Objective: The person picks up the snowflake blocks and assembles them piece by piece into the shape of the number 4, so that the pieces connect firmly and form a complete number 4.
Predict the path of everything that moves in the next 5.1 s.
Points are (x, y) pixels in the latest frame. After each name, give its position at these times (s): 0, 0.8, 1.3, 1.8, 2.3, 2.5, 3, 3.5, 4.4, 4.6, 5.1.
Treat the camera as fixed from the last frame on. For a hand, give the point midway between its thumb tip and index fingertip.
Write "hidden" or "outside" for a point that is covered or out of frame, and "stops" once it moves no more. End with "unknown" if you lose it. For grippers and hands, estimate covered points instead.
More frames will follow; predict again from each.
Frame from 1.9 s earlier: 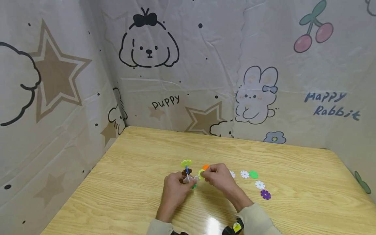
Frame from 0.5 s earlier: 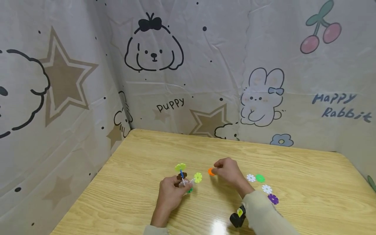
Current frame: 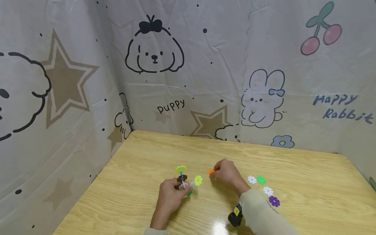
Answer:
multicolored snowflake block assembly: (184, 183) (185, 184) (188, 184) (190, 184) (191, 184) (191, 184) (192, 184) (193, 184) (194, 186) stops
orange snowflake block: (212, 172) (214, 172) (214, 174) (214, 176) (211, 177) (212, 178) (211, 178) (211, 178) stops
left hand: (191, 183) (192, 185) (194, 186) (197, 189) (197, 188) (198, 188) (197, 189) (198, 188) (202, 183) (204, 182) (208, 181)

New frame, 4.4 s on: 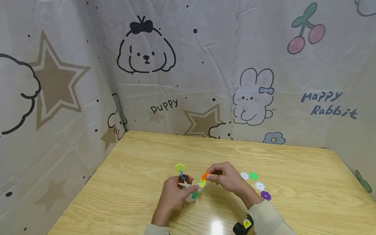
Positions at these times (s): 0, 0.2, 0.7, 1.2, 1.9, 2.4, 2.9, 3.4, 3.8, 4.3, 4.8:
orange snowflake block: (206, 176) (206, 178) (205, 178) (202, 179) (195, 178) (194, 178) (195, 178) (194, 178) (194, 177) (197, 177) (198, 176)
right hand: (205, 175) (205, 177) (204, 178) (202, 178) (212, 166) (218, 168) (218, 172) (218, 172) (218, 172) (218, 175) (215, 170)

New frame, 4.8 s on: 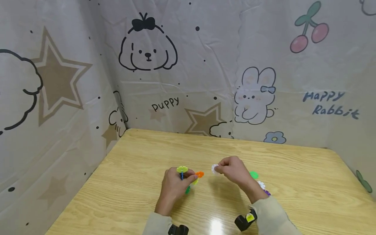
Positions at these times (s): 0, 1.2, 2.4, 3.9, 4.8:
white snowflake block: (215, 168) (206, 170) (206, 172) stops
right hand: (216, 169) (207, 170) (205, 171) (225, 168) (229, 175)

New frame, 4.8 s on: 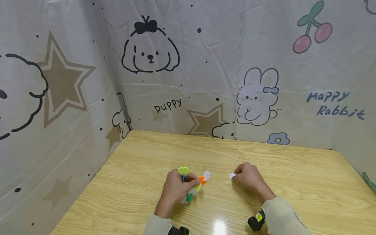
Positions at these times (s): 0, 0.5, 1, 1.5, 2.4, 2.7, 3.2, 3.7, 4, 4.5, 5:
multicolored snowflake block assembly: (191, 183) (191, 184) (194, 183) (197, 184) (199, 185) (199, 185) (198, 183) (197, 181) (196, 180) (196, 178) (195, 177)
orange snowflake block: (202, 180) (202, 180) (205, 181) (208, 182) (210, 182) (209, 182) (208, 182) (208, 178) (207, 177) (206, 175) (205, 175)
white snowflake block: (206, 176) (207, 176) (209, 176) (212, 177) (215, 178) (215, 178) (213, 177) (212, 173) (211, 172) (209, 170) (208, 169)
white snowflake block: (233, 176) (232, 176) (233, 175) (230, 172) (221, 170) (220, 171) (218, 172) (216, 168) (214, 166) (213, 165) (212, 165)
left hand: (199, 179) (199, 179) (201, 179) (204, 180) (206, 181) (206, 180) (205, 180) (205, 176) (204, 175) (203, 174) (202, 173)
right hand: (232, 176) (233, 175) (233, 175) (230, 172) (221, 170) (220, 171) (216, 171) (221, 167) (234, 164) (247, 169) (246, 175)

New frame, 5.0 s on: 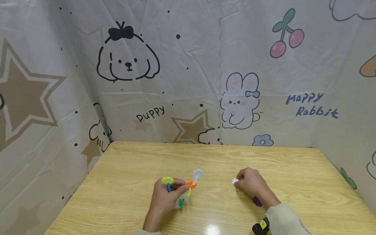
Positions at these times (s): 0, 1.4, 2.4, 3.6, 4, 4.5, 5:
multicolored snowflake block assembly: (182, 189) (186, 186) (193, 187) (195, 188) (196, 188) (194, 186) (192, 187)
orange snowflake block: (192, 185) (196, 182) (203, 181) (204, 182) (204, 183) (202, 180) (200, 181)
white snowflake block: (195, 179) (200, 176) (206, 176) (208, 176) (209, 177) (208, 176) (205, 176)
white snowflake block: (198, 174) (203, 171) (207, 170) (210, 171) (211, 173) (209, 171) (207, 171)
white snowflake block: (236, 181) (228, 180) (217, 181) (213, 182) (213, 184) (211, 182) (209, 182)
left hand: (188, 183) (194, 181) (199, 180) (202, 180) (202, 180) (201, 179) (199, 179)
right hand: (234, 180) (228, 179) (217, 180) (212, 183) (211, 185) (209, 183) (213, 182)

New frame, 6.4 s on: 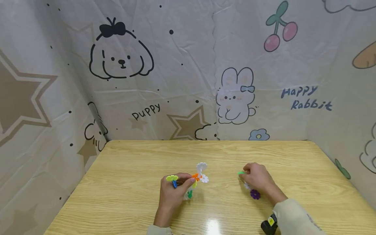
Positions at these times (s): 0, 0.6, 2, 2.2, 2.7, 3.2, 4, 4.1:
multicolored snowflake block assembly: (187, 183) (186, 183) (191, 184) (191, 184) (193, 184) (194, 185) stops
orange snowflake block: (196, 177) (196, 177) (199, 178) (200, 179) (202, 179) (203, 179) (204, 182) (205, 183)
white snowflake block: (200, 171) (199, 172) (203, 172) (203, 172) (205, 173) (206, 173) (209, 177) (210, 178)
white snowflake block: (202, 166) (201, 167) (205, 166) (206, 166) (207, 167) (207, 167) (212, 171) (213, 172)
white snowflake block: (204, 178) (204, 179) (207, 181) (208, 181) (210, 182) (210, 183) (211, 186) (212, 187)
green snowflake block: (241, 172) (242, 175) (220, 182) (217, 183) (216, 183) (217, 184) (217, 189) (218, 190)
left hand: (194, 177) (192, 177) (196, 176) (197, 177) (198, 178) (200, 179) (201, 180) (202, 181)
right hand: (240, 172) (241, 175) (218, 181) (216, 181) stops

